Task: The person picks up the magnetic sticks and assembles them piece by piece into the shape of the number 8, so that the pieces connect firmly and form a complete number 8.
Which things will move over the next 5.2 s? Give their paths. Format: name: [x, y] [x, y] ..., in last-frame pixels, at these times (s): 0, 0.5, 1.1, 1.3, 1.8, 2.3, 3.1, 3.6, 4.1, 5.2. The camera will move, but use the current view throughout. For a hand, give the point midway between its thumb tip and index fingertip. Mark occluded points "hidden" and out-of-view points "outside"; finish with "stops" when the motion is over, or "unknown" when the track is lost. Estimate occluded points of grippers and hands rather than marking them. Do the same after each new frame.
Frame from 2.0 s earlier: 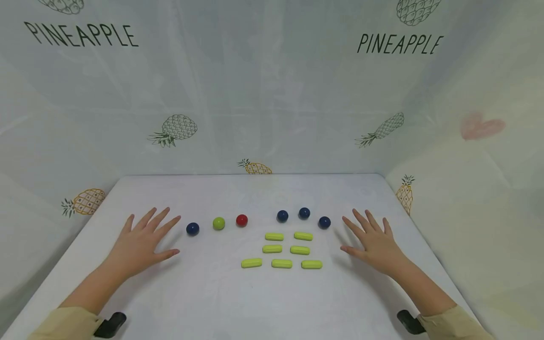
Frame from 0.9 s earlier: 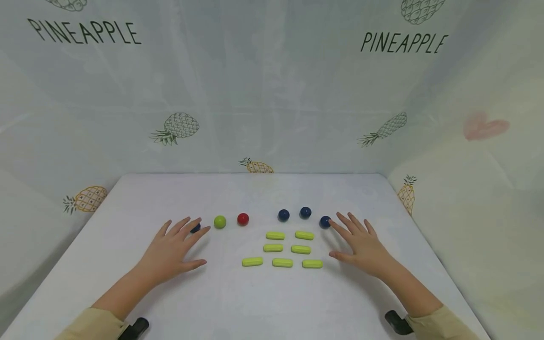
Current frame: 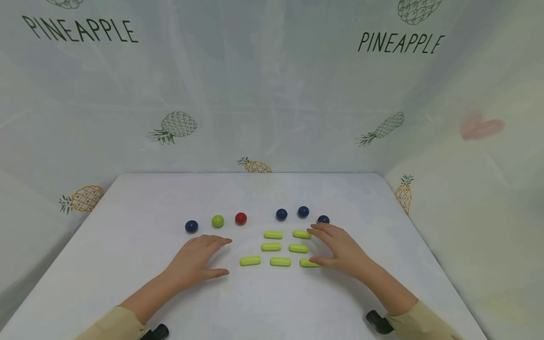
lime green magnetic stick: [250, 261] [250, 261] [250, 261] [250, 261] [251, 260] [250, 259] [230, 245] [223, 237] stops
left hand: [228, 261] [241, 268] [248, 268] [250, 268] [252, 267] [251, 265] [232, 251] [225, 243] [225, 243] [220, 241]
right hand: [311, 249] [298, 254] [287, 262] [284, 265] [277, 267] [276, 264] [256, 245] [248, 234] [242, 226] [238, 229]

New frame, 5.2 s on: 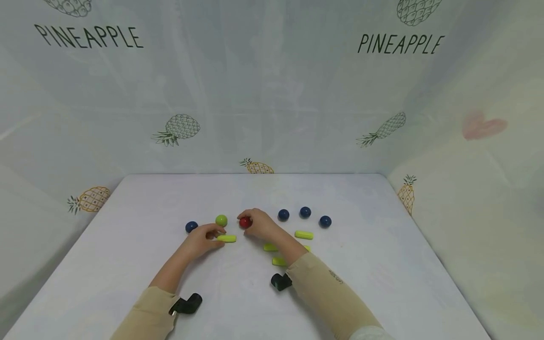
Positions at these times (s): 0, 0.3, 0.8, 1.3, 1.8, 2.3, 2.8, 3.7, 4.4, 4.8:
red magnetic ball: [246, 222] [246, 226] [246, 231] [244, 236] stops
dark blue magnetic ball: [191, 227] [191, 227] [191, 227] [191, 227] [191, 227] [192, 226] [193, 226] [199, 226] [205, 233] [207, 235]
left hand: [223, 241] [222, 241] [223, 242] [222, 241] [222, 241] [209, 235] [193, 230] [196, 227] [204, 235] [206, 237]
right hand: [240, 229] [241, 233] [242, 237] [240, 241] stops

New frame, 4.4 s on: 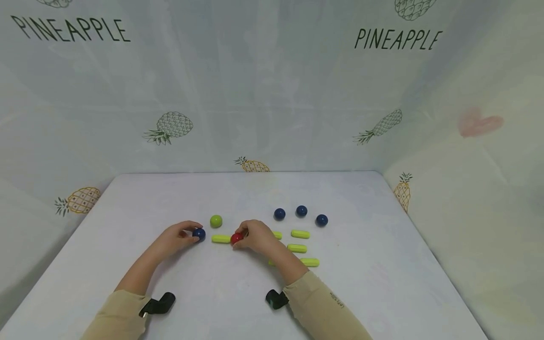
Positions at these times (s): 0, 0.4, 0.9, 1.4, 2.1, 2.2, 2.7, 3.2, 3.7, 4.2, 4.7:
dark blue magnetic ball: [199, 234] [201, 236] [204, 238] [205, 238] [205, 239] [205, 239] [206, 240] [210, 240] stops
lime green magnetic stick: [276, 235] [276, 235] [276, 235] [276, 235] hidden hidden hidden [270, 234] [267, 233] [257, 240] [246, 246]
left hand: [198, 236] [200, 238] [204, 242] [205, 242] [204, 241] [204, 241] [205, 242] stops
right hand: [234, 245] [234, 245] [234, 244] [234, 245] [236, 240] [240, 238] [259, 236] [269, 238] [265, 237] [253, 244] [242, 250]

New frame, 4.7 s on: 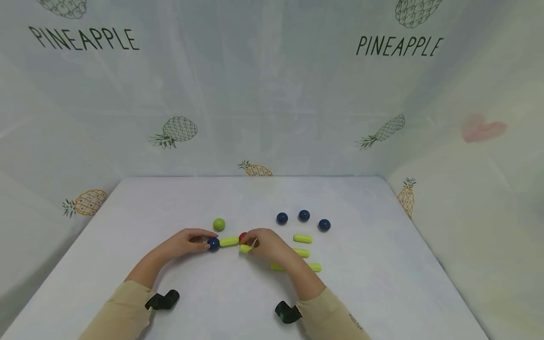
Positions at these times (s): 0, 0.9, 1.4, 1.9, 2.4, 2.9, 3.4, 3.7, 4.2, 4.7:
lime green magnetic stick: [248, 249] [231, 260] [225, 263] [219, 263] [215, 262] stops
right hand: [244, 253] [226, 261] [220, 263] [215, 261] [213, 260] [211, 259] [212, 257] [218, 247] [221, 233] [218, 226]

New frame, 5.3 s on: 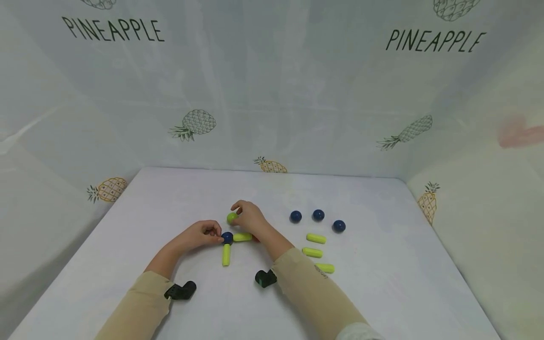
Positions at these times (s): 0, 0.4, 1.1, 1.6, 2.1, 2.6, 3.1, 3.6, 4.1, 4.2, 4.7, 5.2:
lime green magnetic stick: [243, 237] [243, 237] [243, 237] [244, 239] [244, 230] [248, 223] [253, 216] stops
red magnetic ball: [257, 239] [257, 239] [257, 239] [259, 239] [262, 230] [265, 221] [267, 213] stops
dark blue magnetic ball: [227, 238] [227, 237] [228, 238] [228, 237] [233, 229] [235, 223] [239, 217] stops
lime green magnetic stick: [226, 255] [226, 255] [226, 255] [227, 255] [232, 245] [236, 238] [241, 231] stops
lime green magnetic ball: [233, 218] [233, 219] [238, 220] [244, 219] [250, 220] [253, 228] [251, 235] [248, 240] [245, 245] stops
left hand: [220, 241] [220, 241] [225, 240] [229, 239] [232, 231] [235, 225] [240, 219] stops
right hand: [230, 219] [229, 220] [234, 221] [240, 220] [246, 222] [249, 231] [248, 238] [245, 242] [243, 248] [242, 248] [243, 246] [246, 243]

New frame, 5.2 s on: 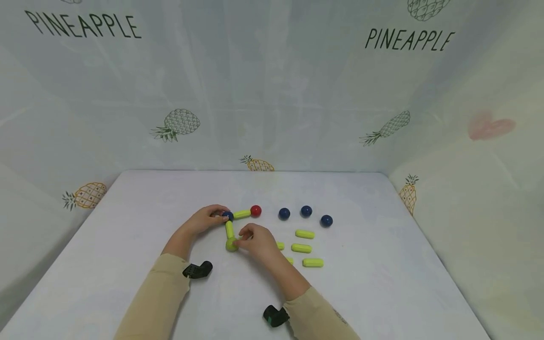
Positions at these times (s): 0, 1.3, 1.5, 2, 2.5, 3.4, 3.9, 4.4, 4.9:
lime green magnetic stick: [280, 246] [274, 247] [274, 247] [272, 246] [265, 245] [247, 237] [245, 238] [244, 241] [242, 243]
right hand: [235, 243] [269, 250] [271, 252] [269, 252] [262, 249] [241, 242] [240, 243] [240, 246] [239, 248]

